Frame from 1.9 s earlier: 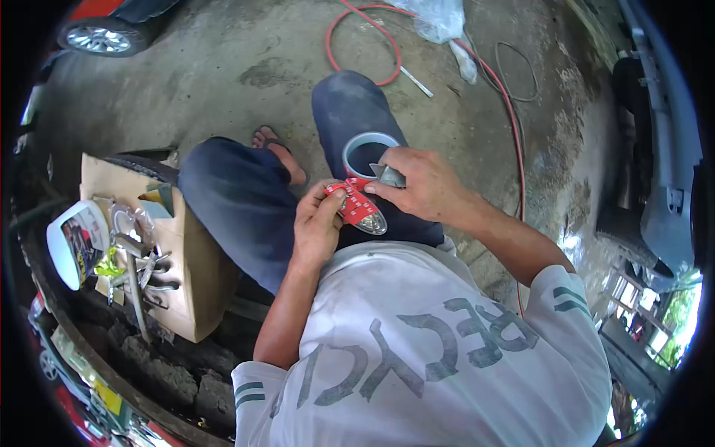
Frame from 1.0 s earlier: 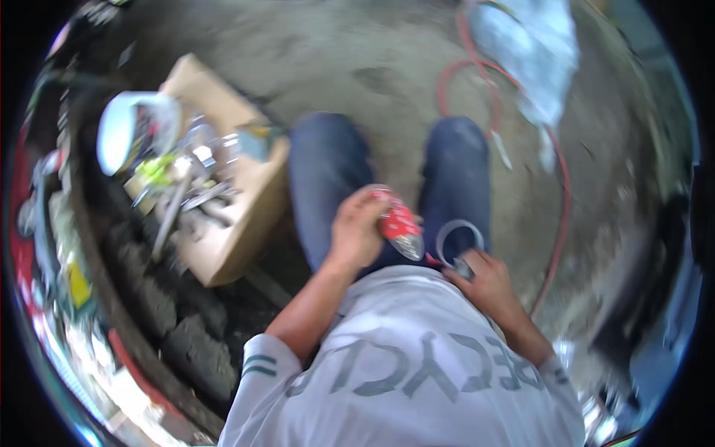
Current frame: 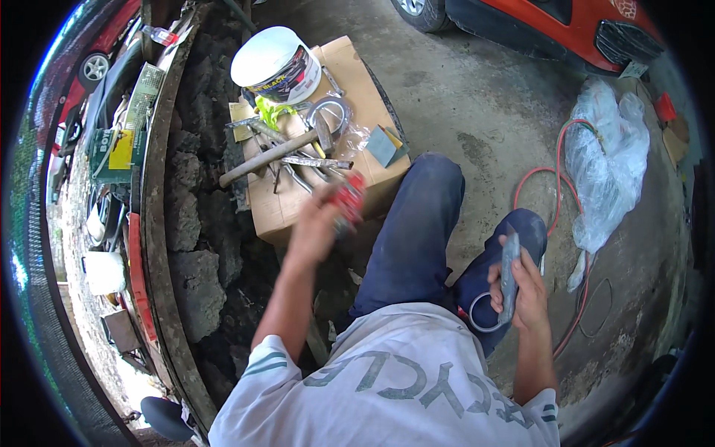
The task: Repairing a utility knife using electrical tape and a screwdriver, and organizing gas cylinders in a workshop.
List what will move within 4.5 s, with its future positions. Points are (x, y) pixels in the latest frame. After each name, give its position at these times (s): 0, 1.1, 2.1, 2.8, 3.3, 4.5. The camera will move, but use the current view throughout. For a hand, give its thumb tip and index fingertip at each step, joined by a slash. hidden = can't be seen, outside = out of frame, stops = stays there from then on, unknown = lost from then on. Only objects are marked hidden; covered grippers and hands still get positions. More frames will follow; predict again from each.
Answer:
oval chrome emblem with red tape: (349, 205) (334, 142) stops
gray utility knife: (509, 277) (458, 163) (423, 126) (414, 130) (410, 142) (396, 128)
folded gray sandpaper: (385, 144) (377, 137) (384, 138) (377, 141) (371, 142) (371, 143)
left hand: (342, 204)/(348, 185) (400, 168)/(395, 146) (383, 162)/(389, 153) (380, 169)/(386, 154) (385, 179)/(390, 163) (382, 178)/(384, 165)
right hand: (516, 257)/(501, 239) (444, 148)/(441, 134) (413, 134)/(407, 115) (407, 135)/(399, 116) (407, 148)/(393, 134) (400, 133)/(384, 123)

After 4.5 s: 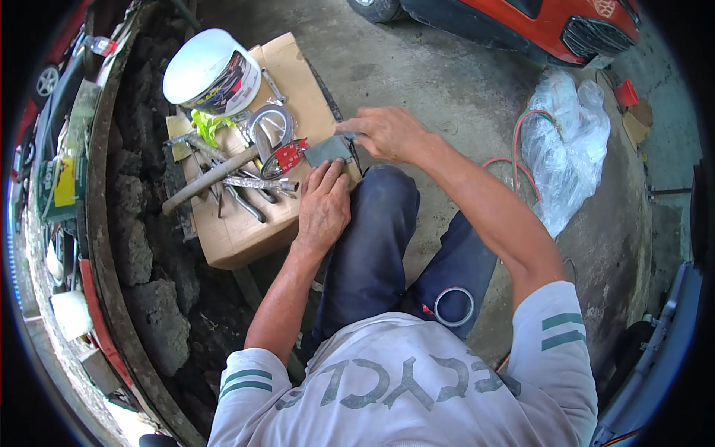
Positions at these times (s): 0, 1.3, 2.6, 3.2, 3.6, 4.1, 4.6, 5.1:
gray utility knife: (355, 134) (359, 141) (359, 145) (362, 139) (355, 139) (366, 163) (365, 145) (360, 128)
left hand: (341, 189)/(343, 175) (347, 184)/(343, 173) (347, 184)/(339, 171) (349, 177)/(341, 164) (344, 183)/(336, 170) (342, 185)/(333, 174) (345, 180)/(337, 169) (348, 181)/(339, 177)
right hand: (360, 140)/(343, 129) (371, 141)/(352, 134) (376, 145)/(357, 141) (375, 137)/(354, 128) (368, 147)/(354, 139) (377, 162)/(367, 159) (372, 152)/(363, 140) (359, 138)/(371, 127)

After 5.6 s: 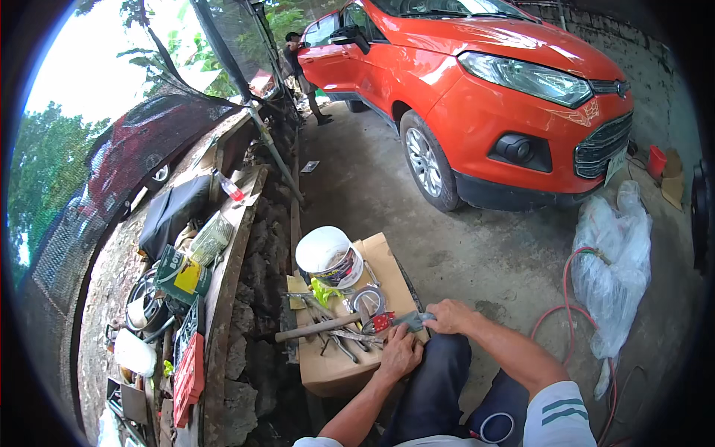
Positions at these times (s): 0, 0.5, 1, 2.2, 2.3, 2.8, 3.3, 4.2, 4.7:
oval chrome emblem with red tape: (379, 323) (379, 323) (379, 323) (377, 321) (381, 316) (371, 279) (478, 279) (523, 281) (519, 286)
gray utility knife: (425, 318) (429, 306) (490, 285) (515, 327) (510, 328) (516, 329) (523, 287) (551, 294) (547, 296)
left hand: (418, 341)/(411, 337) (418, 342)/(413, 338) (418, 340)/(414, 335) (377, 328)/(371, 319) (382, 318)/(376, 311) (372, 285)/(373, 272) (481, 263)/(484, 264) (534, 287)/(522, 282) (528, 293)/(517, 286)
right hand: (424, 323)/(432, 315) (427, 313)/(435, 307) (483, 289)/(488, 286) (507, 311)/(506, 312) (502, 317)/(502, 313) (510, 317)/(510, 312) (522, 263)/(513, 262) (542, 289)/(537, 274) (537, 292)/(532, 282)

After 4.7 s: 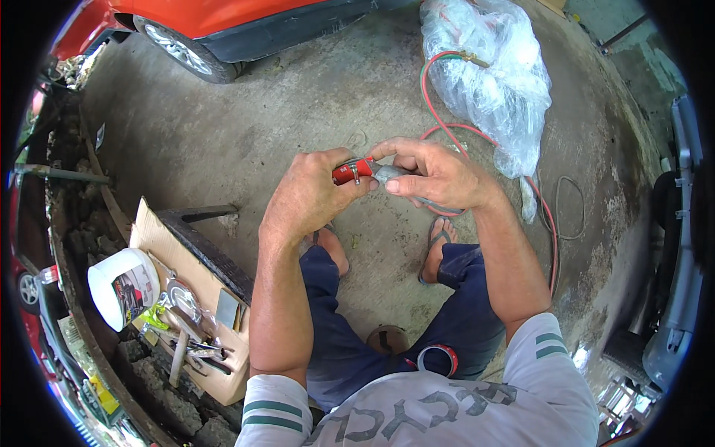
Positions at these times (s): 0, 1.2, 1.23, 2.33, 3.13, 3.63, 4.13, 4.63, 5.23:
oval chrome emblem with red tape: (351, 171) (351, 166) (351, 166) (347, 164) (347, 157) (349, 162) (325, 141) (316, 132) (315, 135)
left hand: (369, 186)/(346, 177) (360, 175)/(342, 169) (361, 174)/(342, 169) (359, 170)/(339, 168) (357, 162)/(339, 161) (364, 169)/(343, 153) (327, 138)/(300, 118) (320, 126)/(312, 118) (320, 127)/(309, 119)
right hand: (386, 187)/(370, 162) (383, 180)/(366, 156) (383, 180)/(366, 157) (377, 175)/(360, 151) (373, 165)/(358, 144) (384, 162)/(364, 147) (386, 152)/(361, 135) (377, 153)/(353, 129) (378, 155)/(355, 132)

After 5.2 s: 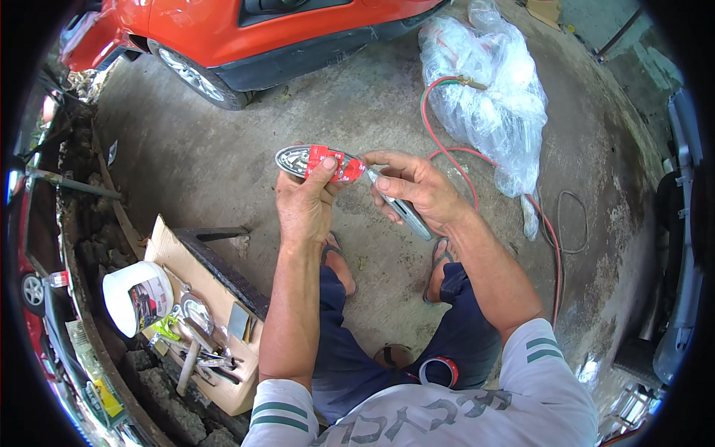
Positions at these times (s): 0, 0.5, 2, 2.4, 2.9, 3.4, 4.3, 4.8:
oval chrome emblem with red tape: (321, 163) (319, 164) (334, 169) (325, 161) (322, 161) (322, 156) (316, 156) (316, 155)
gray utility knife: (399, 205) (398, 206) (402, 199) (408, 195) (395, 207) (393, 208) (392, 206) (422, 180)
left hand: (325, 157)/(315, 149) (325, 159)/(310, 147) (355, 170)/(328, 143) (351, 163)/(336, 151) (348, 166)/(330, 151) stops
right hand: (375, 181)/(355, 161) (376, 181)/(355, 159) (394, 162)/(367, 150) (410, 142)/(376, 140) (378, 185)/(359, 159) (374, 194)/(356, 163) (374, 191)/(355, 163) (419, 143)/(395, 129)

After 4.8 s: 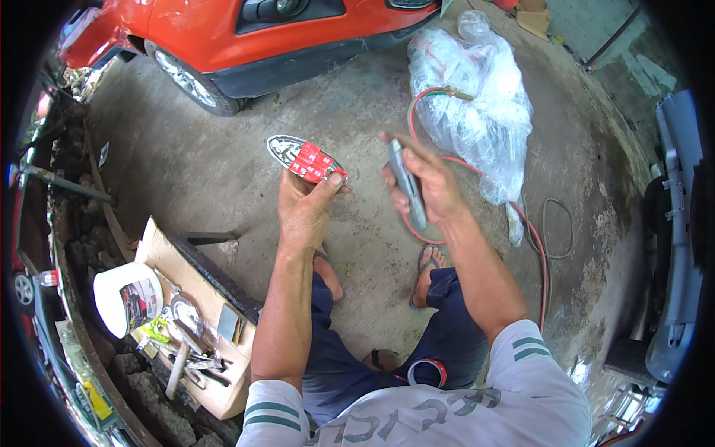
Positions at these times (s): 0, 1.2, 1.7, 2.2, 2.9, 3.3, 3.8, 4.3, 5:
oval chrome emblem with red tape: (306, 160) (307, 156) (316, 162) (319, 164) (350, 167) (361, 166) (375, 157) (353, 153) (344, 182)
gray utility knife: (408, 184) (394, 197) (389, 194) (383, 202) (388, 185) (387, 192) (388, 191) (391, 189) (378, 196)
left hand: (334, 173)/(316, 154) (334, 172)/(320, 150) (322, 172)/(324, 146) (314, 162)/(321, 149) (324, 157)/(354, 158) (357, 177)/(366, 162) (376, 199)/(368, 170) (327, 161)/(331, 152) (314, 163)/(307, 153)
right hand: (405, 148)/(383, 135) (395, 154)/(364, 146) (378, 161)/(361, 148) (367, 172)/(347, 161) (362, 169)/(370, 134) (369, 166)/(360, 147) (376, 158)/(363, 144) (380, 154)/(372, 144) (359, 168)/(357, 150)

